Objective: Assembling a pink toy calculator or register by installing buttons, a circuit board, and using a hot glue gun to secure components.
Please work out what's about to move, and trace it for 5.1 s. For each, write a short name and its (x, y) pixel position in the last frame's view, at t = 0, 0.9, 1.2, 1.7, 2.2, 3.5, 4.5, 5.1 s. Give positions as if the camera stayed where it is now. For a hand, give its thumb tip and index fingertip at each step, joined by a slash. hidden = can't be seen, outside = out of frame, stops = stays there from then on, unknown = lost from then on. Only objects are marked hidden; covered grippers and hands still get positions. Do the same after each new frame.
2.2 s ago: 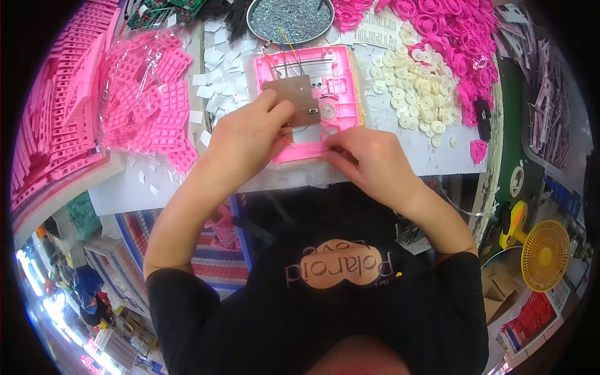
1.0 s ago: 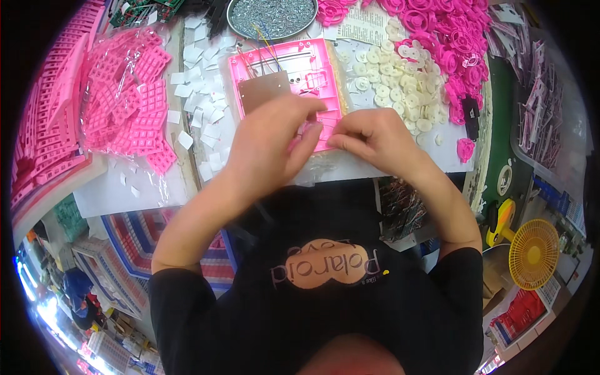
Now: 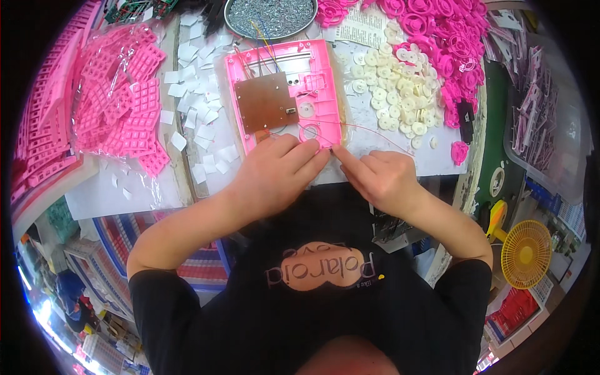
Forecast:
brown circuit board with wires: (265, 102) (262, 104) (264, 105) (248, 102) (258, 95) (270, 110) stops
left hand: (306, 174)/(324, 153) (244, 76)/(243, 64) (257, 66)/(248, 52) (240, 48)/(238, 35) (238, 53)/(224, 58) (276, 72)/(271, 68) (279, 68)/(272, 63) (288, 66)/(282, 62)
right hand: (353, 169)/(337, 148) (267, 73)/(276, 72) (276, 66)/(287, 63) (265, 115)/(255, 107) (275, 135)/(254, 115) (303, 103)/(304, 100) (310, 89)/(306, 82) (304, 79)/(308, 72)

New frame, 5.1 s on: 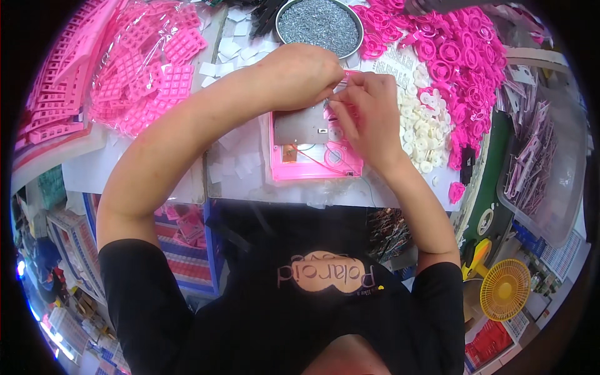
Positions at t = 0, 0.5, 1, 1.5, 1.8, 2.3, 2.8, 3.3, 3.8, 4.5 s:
left hand: (324, 88)/(319, 82) (327, 89)/(322, 83) (328, 89)/(326, 84) (286, 48)/(280, 37) (287, 63)/(277, 52) (309, 89)/(307, 82) (302, 101)/(305, 98) (295, 99)/(295, 95) (284, 92)/(282, 87) (293, 95)/(293, 88)
right hand: (338, 104)/(343, 99) (344, 123)/(337, 113) (348, 122)/(334, 111) (340, 120)/(332, 103) (322, 76)/(322, 65) (330, 90)/(330, 77) (350, 65)/(334, 37) outside (353, 137)/(354, 121) (346, 141)/(342, 101)

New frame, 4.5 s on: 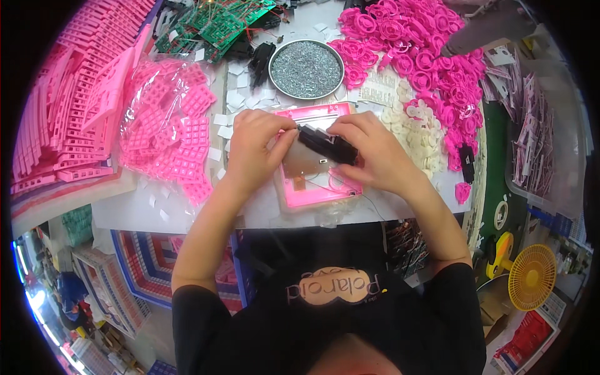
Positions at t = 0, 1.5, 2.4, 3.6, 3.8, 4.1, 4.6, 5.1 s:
black and gray plastic module: (327, 145) (308, 146) (309, 142) (296, 143) (295, 143) (296, 144) (293, 145) (298, 147)
left hand: (292, 133)/(291, 128) (304, 140)/(300, 138) (306, 146)/(300, 145) (301, 146)/(297, 140) stops
right hand: (344, 165)/(333, 131) (339, 165)/(321, 142) (328, 160)/(323, 137) (331, 168)/(318, 141) (332, 167)/(318, 140) (330, 167)/(315, 141) (327, 160)/(319, 143) (338, 165)/(324, 138)

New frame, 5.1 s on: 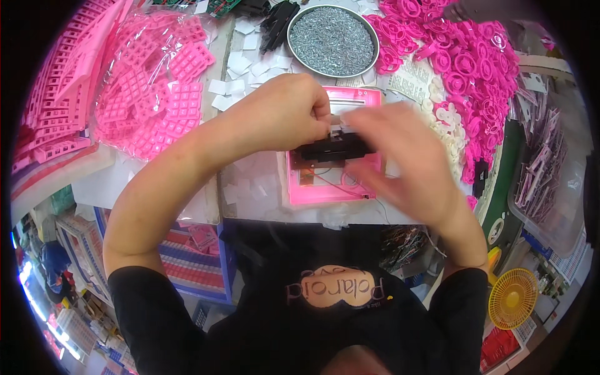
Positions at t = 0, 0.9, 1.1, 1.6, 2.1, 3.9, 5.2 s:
black and gray plastic module: (334, 148) (356, 147) (356, 147) (356, 147) (356, 147) (339, 137) (334, 102)
gray electric screwdriver: (492, 9) (540, 118) (538, 115) (527, 174) (518, 221) (541, 70) (541, 70)
left hand: (322, 127)/(314, 121) (334, 36)/(321, 30) (338, 47)/(330, 39) (355, 140)/(361, 133) (343, 167)/(347, 158) (322, 155)/(317, 120) (313, 120)/(316, 94)
right hand: (364, 167)/(358, 133) (508, 124)/(509, 35) (489, 98)/(493, 32) (503, 176)/(530, 87) (446, 247)/(488, 165) (365, 157)/(359, 111) (362, 117)/(340, 90)

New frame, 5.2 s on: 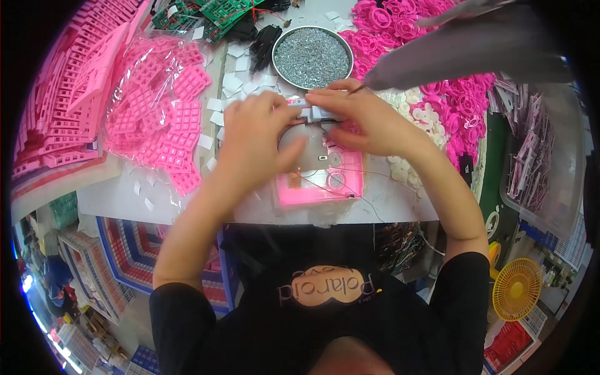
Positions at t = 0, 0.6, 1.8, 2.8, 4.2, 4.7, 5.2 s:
pink toy casing with fittings: (319, 154) (319, 154) (322, 158) (179, 300) hidden hidden hidden
black and gray plastic module: (313, 113) (310, 111) (326, 113) hidden hidden hidden hidden
gray electric screwdriver: (459, 49) (455, 28) (433, 59) (461, 16) stops
magenta plastic knob: hidden hidden hidden (392, 54) (330, 162) (327, 159) (341, 161)
bare pink front panel: hidden hidden hidden hidden (100, 67) (75, 54) (217, 114)
left hand: (294, 130)/(295, 107) (311, 57)/(302, 58) (328, 123)/(323, 109) (179, 275)/(179, 255) (88, 61)/(65, 69) unknown
right hand: (338, 123)/(315, 101) (496, 13)/outside (355, 63)/(360, 46) (399, 65)/(397, 51) (341, 144)/(347, 142) (327, 159)/(330, 156) (507, 133)/(526, 137)

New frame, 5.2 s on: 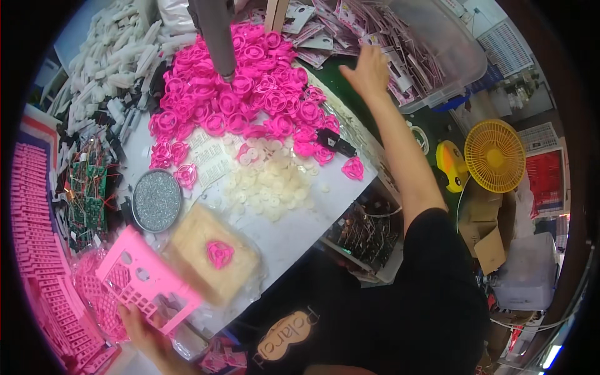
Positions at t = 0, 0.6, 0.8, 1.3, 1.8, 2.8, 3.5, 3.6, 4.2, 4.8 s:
bare pink front panel: (147, 279) (161, 245) (191, 219) (171, 264) (172, 257) (179, 260) (175, 271) (168, 271) (164, 256) (191, 253)
Hello Kitty printed faceplate: hidden (318, 157) (230, 265) (160, 279) (165, 278) (172, 283) (176, 286) (169, 285) (161, 271) hidden
left hand: (128, 304)/(121, 289) (217, 311)/(145, 295) (246, 293)/(174, 270) (167, 293)/(122, 288) (183, 287)/(130, 275) (192, 289)/(137, 280) (136, 290)/(142, 279) (130, 294)/(141, 285) (139, 302)/(152, 285) (159, 301)/(150, 289)
right hand: (343, 67)/(360, 49) (355, 132)/(336, 97) (229, 250)/(199, 213) (176, 275)/(165, 262) (170, 267)/(158, 251) (189, 294)/(164, 256) (208, 296)/(179, 270) (215, 295)/(187, 272) (213, 291)/(190, 269) (210, 223)/(188, 218)

